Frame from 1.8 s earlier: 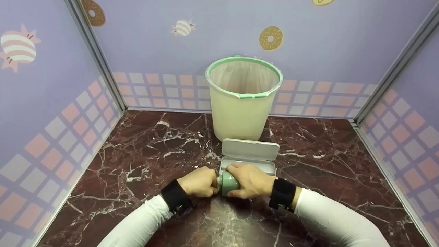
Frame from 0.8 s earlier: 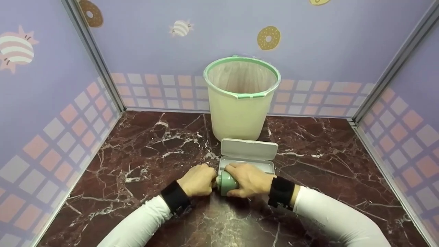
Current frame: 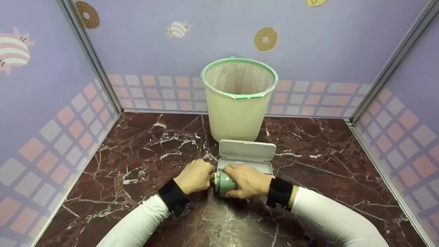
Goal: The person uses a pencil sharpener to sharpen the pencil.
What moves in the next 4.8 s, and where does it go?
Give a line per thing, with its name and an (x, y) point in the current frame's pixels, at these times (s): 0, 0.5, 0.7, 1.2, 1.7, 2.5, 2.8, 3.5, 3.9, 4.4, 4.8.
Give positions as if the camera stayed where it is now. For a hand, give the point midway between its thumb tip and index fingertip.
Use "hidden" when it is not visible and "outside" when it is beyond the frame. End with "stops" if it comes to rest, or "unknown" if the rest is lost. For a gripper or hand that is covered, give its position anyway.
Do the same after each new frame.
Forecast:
left hand: (208, 174) (208, 170) (207, 172) (204, 176) (202, 176) (205, 185) (206, 194) (207, 196) (206, 193) (205, 186) (205, 183)

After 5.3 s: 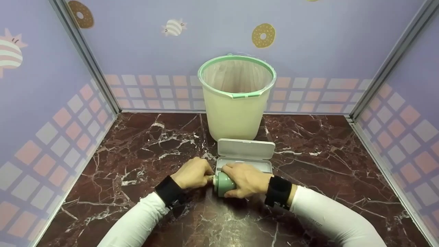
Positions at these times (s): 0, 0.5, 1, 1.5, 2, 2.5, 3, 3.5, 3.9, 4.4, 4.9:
left hand: (205, 178) (208, 172) (208, 172) (207, 177) (207, 182) (206, 187) (206, 191) stops

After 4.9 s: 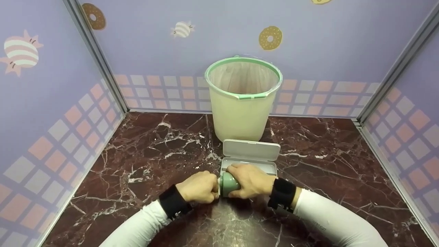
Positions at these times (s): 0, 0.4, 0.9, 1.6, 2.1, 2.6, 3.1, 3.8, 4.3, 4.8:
left hand: (209, 194) (208, 191) (208, 183) (209, 179) (209, 171) (210, 172) (207, 174) (208, 177) (209, 183) (209, 184)

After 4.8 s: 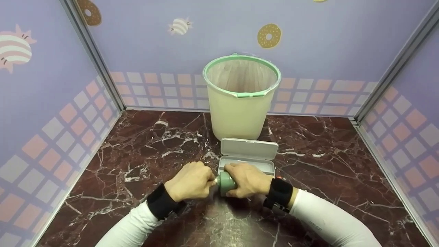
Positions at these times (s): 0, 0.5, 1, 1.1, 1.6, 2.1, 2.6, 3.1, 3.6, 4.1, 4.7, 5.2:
left hand: (206, 183) (208, 192) (208, 194) (208, 194) (207, 193) (206, 190) (206, 187) (206, 183) (205, 180) (205, 178) (206, 175) (207, 170)

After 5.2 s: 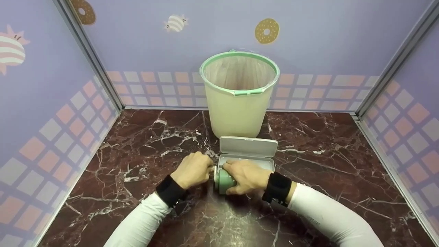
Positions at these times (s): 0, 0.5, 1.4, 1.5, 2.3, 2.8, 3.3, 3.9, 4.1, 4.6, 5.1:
left hand: (206, 169) (205, 168) (205, 173) (205, 174) (203, 176) (204, 177) (207, 187) (207, 192) (207, 191) (205, 184) (205, 180)

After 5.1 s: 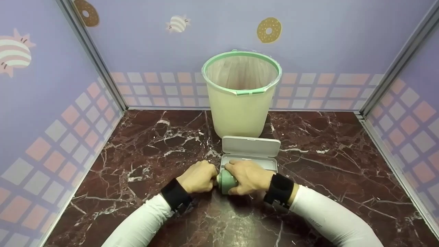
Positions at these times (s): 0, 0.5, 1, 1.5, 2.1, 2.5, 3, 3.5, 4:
left hand: (207, 179) (208, 172) (209, 168) (207, 169) (204, 173) (205, 175) (206, 182) (209, 189) (209, 190)

